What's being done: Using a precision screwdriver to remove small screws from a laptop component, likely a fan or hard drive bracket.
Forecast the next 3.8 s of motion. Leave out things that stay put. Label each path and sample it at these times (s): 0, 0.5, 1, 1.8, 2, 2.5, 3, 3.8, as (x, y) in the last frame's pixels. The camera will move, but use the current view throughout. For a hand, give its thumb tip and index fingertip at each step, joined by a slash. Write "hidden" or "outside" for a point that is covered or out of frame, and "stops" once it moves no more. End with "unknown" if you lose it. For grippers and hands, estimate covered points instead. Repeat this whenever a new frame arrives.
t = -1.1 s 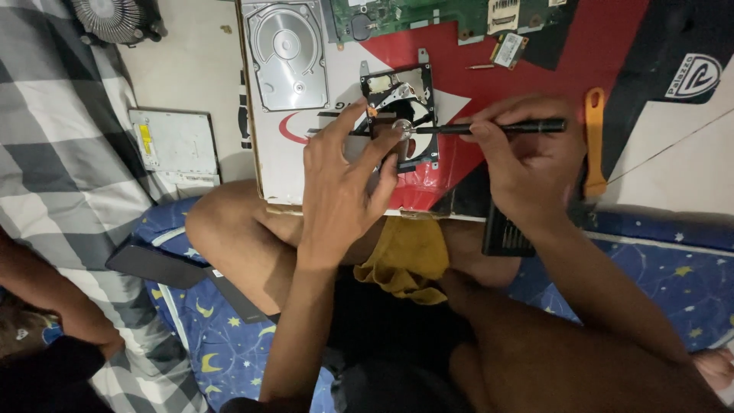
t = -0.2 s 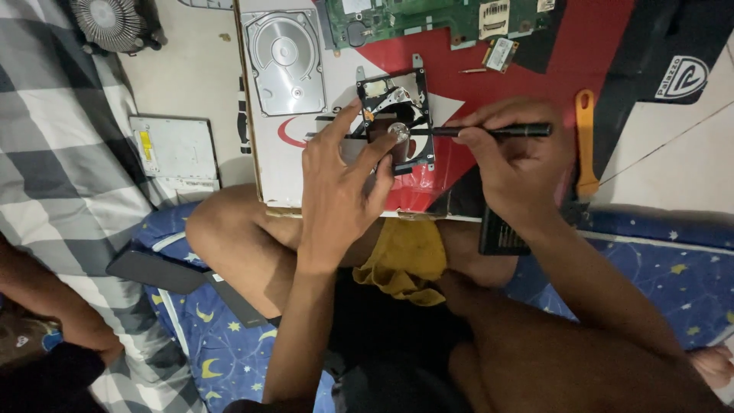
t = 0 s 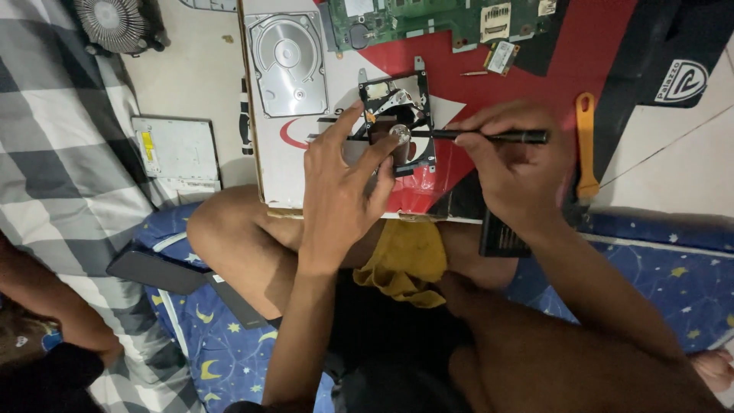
black precision screwdriver: (481, 135) (478, 139) (474, 138) (476, 137) (498, 134) hidden hidden hidden
left hand: (386, 158)/(395, 138) (386, 162)/(392, 141) (384, 159)/(389, 134) (396, 144)/(388, 124) (395, 144)/(389, 123) (394, 148)/(390, 125) (369, 176)/(371, 160) (358, 176)/(367, 169)
right hand: (462, 131)/(487, 128) (459, 137)/(483, 132) (451, 139)/(479, 133) (452, 134)/(483, 128) (481, 126)/(498, 125) (428, 159)/(408, 136) (413, 166)/(401, 142) (406, 154)/(402, 141)

